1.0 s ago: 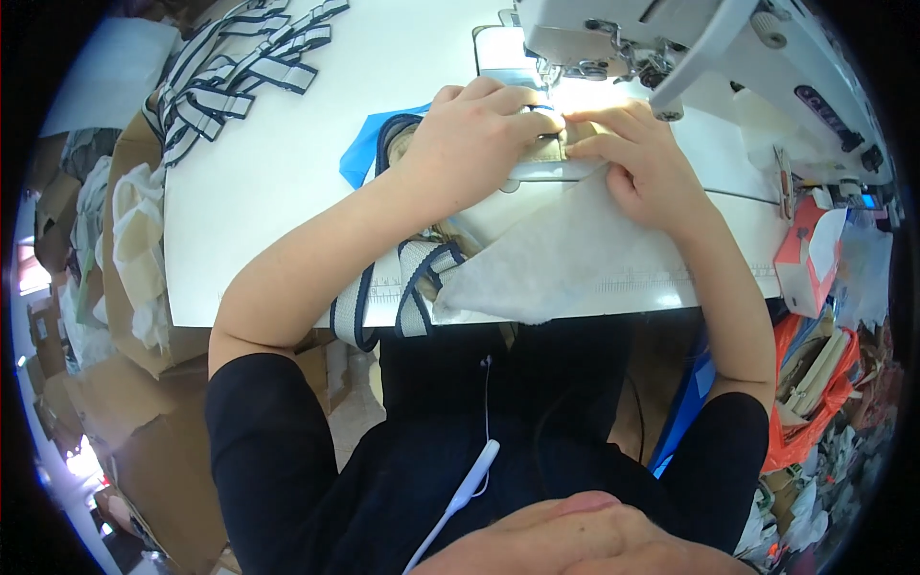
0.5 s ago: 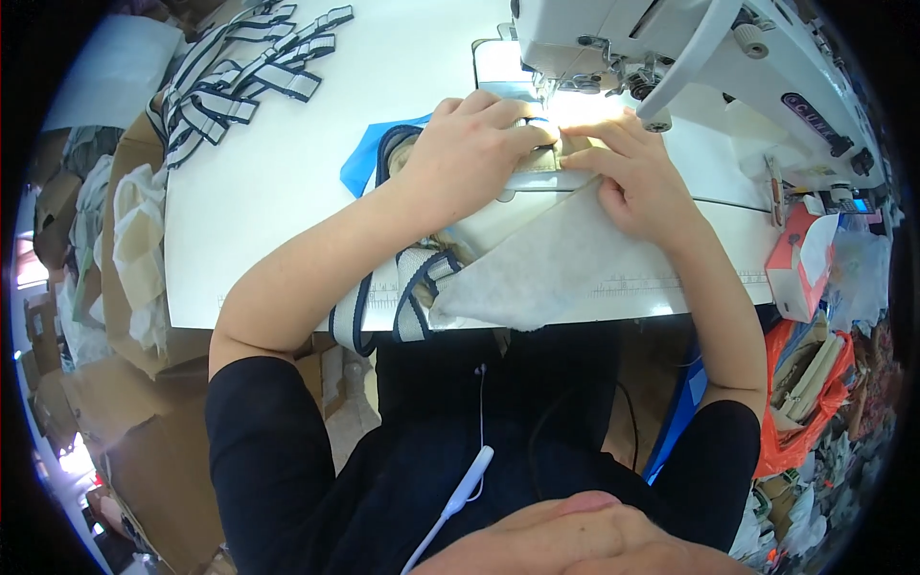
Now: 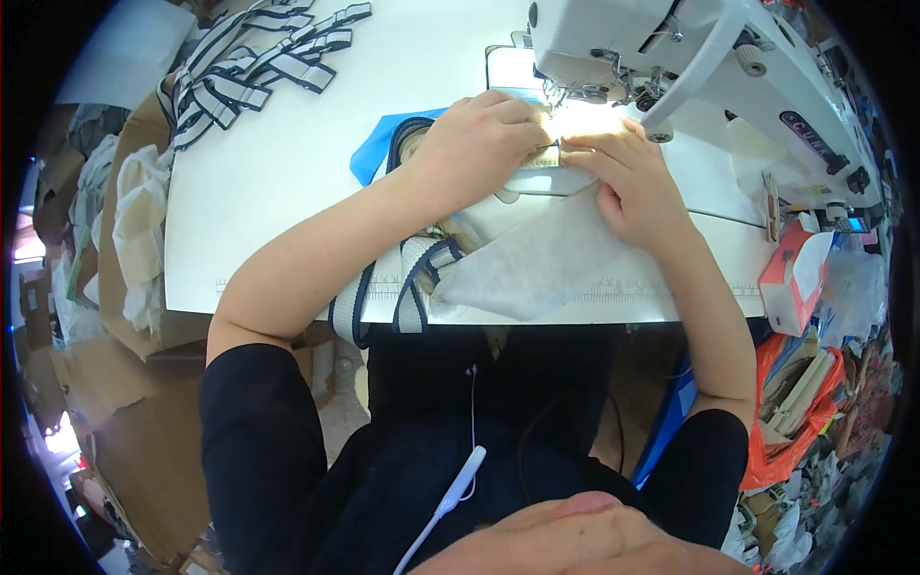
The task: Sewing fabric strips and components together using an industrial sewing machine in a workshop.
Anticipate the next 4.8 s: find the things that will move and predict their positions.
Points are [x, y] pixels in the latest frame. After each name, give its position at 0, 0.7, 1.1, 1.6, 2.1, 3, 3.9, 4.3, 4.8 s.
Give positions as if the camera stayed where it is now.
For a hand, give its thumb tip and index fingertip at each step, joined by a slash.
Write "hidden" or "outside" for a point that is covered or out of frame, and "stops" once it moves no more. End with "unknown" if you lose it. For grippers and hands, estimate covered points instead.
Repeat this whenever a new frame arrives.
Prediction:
beige bag with striped strap and white lining: [500, 203] [491, 188] [497, 177] [492, 154] [494, 156] [484, 213] [493, 215] stops
left hand: [530, 148]/[539, 139] [526, 122]/[531, 117] [531, 107]/[536, 101] [527, 89]/[523, 84] [533, 94]/[527, 82] [516, 159]/[539, 149] [518, 150]/[539, 137] stops
right hand: [605, 184]/[571, 165] [607, 167]/[568, 149] [609, 150]/[568, 130] [615, 139]/[571, 110] [609, 133]/[568, 108] [577, 192]/[575, 178] [575, 182]/[587, 168] [583, 187]/[591, 170] [579, 182]/[584, 160]

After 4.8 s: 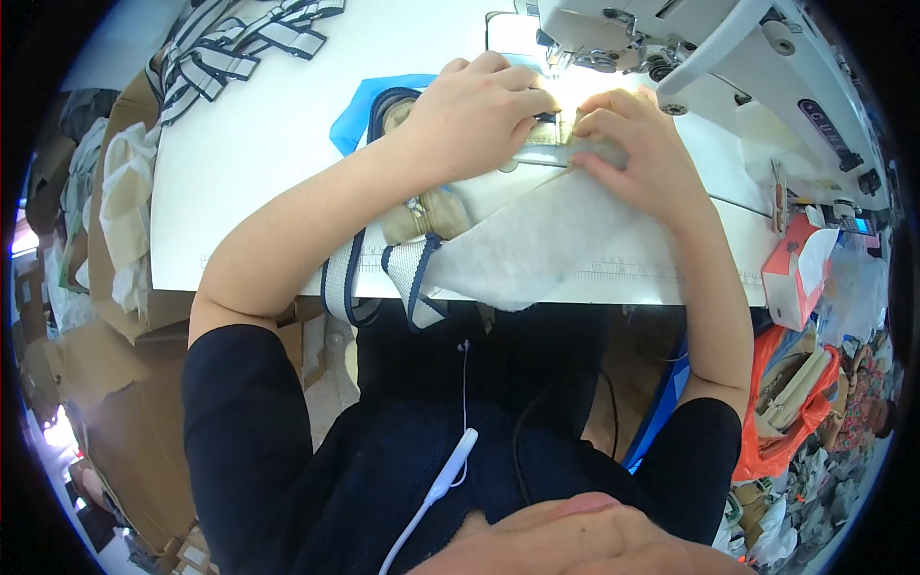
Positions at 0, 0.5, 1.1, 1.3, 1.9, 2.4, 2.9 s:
beige bag with striped strap and white lining: [492, 183] [495, 181] [491, 173] [497, 162] [494, 135] [497, 127] [491, 146]
left hand: [523, 119]/[540, 105] [528, 120]/[539, 112] [531, 110]/[535, 100] [528, 95]/[537, 88] [530, 69]/[530, 62] [538, 63]/[539, 57] [506, 137]/[505, 70]
right hand: [583, 157]/[590, 135] [584, 167]/[578, 140] [581, 158]/[570, 129] [584, 144]/[570, 119] [587, 121]/[570, 94] [598, 117]/[579, 87] [585, 167]/[574, 120]

